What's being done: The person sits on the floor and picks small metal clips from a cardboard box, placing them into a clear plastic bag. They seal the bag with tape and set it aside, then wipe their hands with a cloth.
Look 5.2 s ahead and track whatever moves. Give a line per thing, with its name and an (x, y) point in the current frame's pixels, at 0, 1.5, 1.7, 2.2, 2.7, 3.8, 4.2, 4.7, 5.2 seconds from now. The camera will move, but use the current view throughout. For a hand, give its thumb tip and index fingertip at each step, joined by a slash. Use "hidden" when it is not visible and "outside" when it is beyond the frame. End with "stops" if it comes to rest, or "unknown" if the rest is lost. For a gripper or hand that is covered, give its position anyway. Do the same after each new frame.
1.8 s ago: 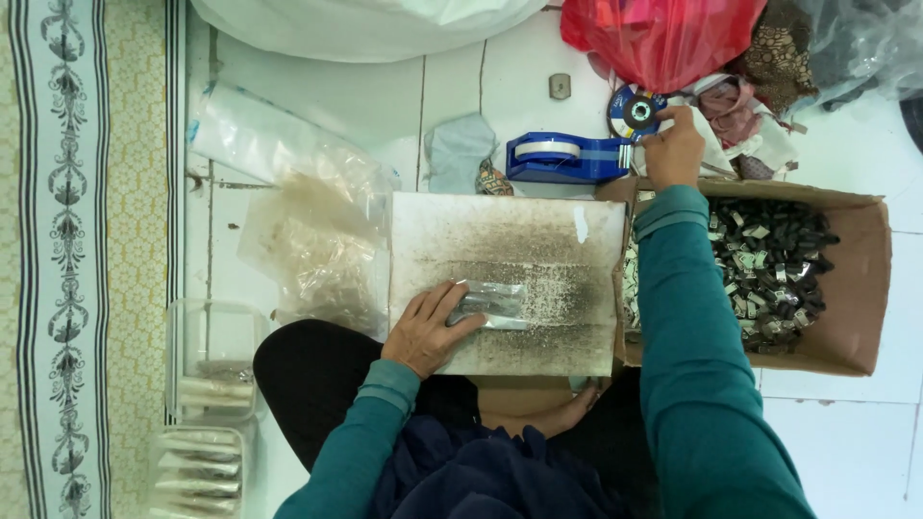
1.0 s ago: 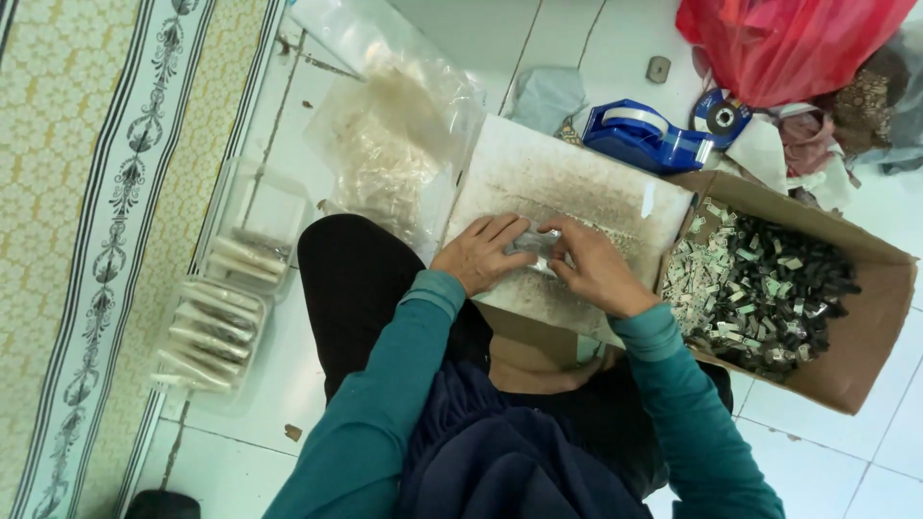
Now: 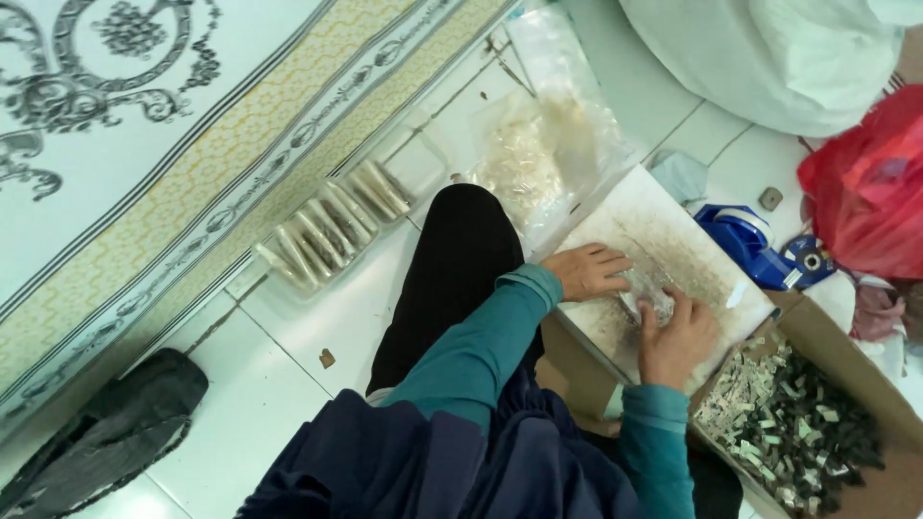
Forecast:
small clear plastic bag of metal clips: (643, 296) (397, 188) (396, 184) (406, 183) stops
light blue patterned cloth: (678, 176) (678, 176) (678, 176) (678, 176) (678, 176) (693, 180) (690, 174) (743, 176) (723, 391)
left hand: (620, 291)/(624, 283) (399, 220)/(401, 200) (393, 208)/(395, 190) (476, 212)/(484, 197) (680, 267)/(688, 255) (692, 205)/(664, 192) (683, 217)/(665, 162) (732, 192)/(727, 184) (714, 438)/(724, 405)
right hand: (637, 304)/(668, 290) (417, 204)/(409, 195) (417, 204)/(411, 197) (501, 204)/(497, 192) (717, 317)/(717, 304) (694, 322)/(693, 310) (696, 318)/(695, 306) (701, 321)/(699, 308) (744, 398)/(739, 351)

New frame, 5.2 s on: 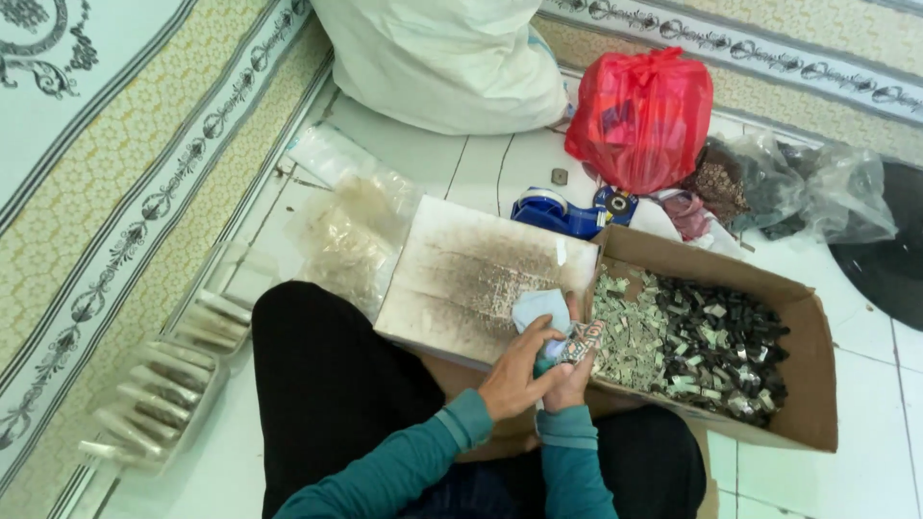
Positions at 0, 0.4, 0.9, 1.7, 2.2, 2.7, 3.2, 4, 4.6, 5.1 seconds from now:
light blue patterned cloth: (552, 326) (536, 328) (571, 311) (495, 292) (552, 321) (513, 306) (536, 321) (542, 329) (588, 355) (564, 338)
left hand: (569, 371)/(563, 338) (544, 307)/(536, 272) (584, 326)/(568, 289) (473, 288)/(483, 283) (558, 334)/(549, 304) (501, 289)/(511, 296) (544, 322)/(542, 309) (557, 322)/(553, 327) (603, 359)/(600, 370) (570, 333)/(591, 346)
right hand: (591, 327)/(573, 293) (591, 343)/(573, 312) (580, 334)/(561, 308) (557, 341)/(550, 308) (610, 345)/(567, 308) (592, 343)/(532, 308) (609, 355)/(549, 322) (607, 364)/(543, 424) (585, 375)/(529, 442) (564, 394)/(515, 453)

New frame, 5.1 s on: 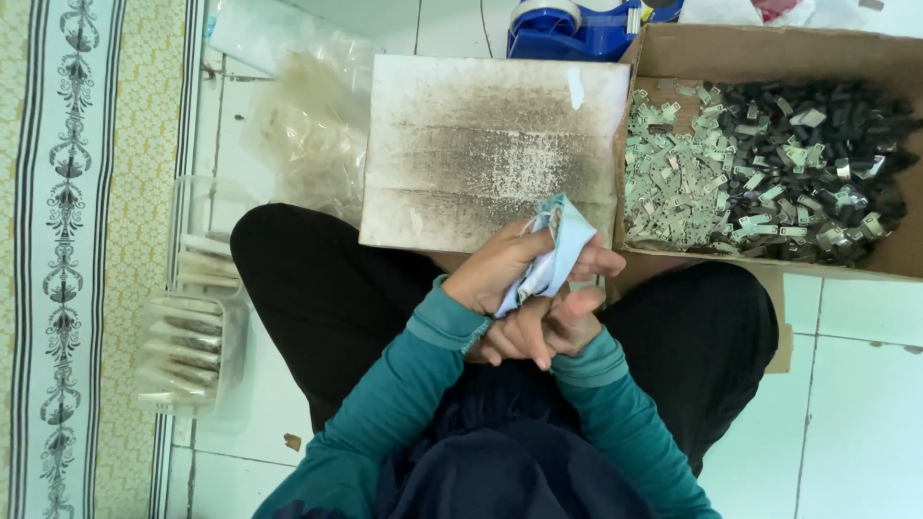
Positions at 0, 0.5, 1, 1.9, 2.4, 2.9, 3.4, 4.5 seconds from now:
light blue patterned cloth: (555, 248) (572, 279) (518, 240) (579, 185) (467, 246) (583, 228) (635, 224) (536, 217)
left hand: (571, 230)/(602, 242) (606, 280)/(612, 282) (542, 225)/(568, 208) (526, 203)/(587, 195) (455, 171)/(524, 147) (506, 195)/(604, 225) (502, 195)/(596, 206) (545, 225)/(542, 212)
right hand: (578, 296)/(529, 365) (556, 277)/(518, 339) (568, 291)/(517, 344) (582, 211)/(586, 165) (456, 285)/(447, 247) (596, 204)/(583, 230) (690, 215)/(640, 201) (549, 216)/(547, 179)

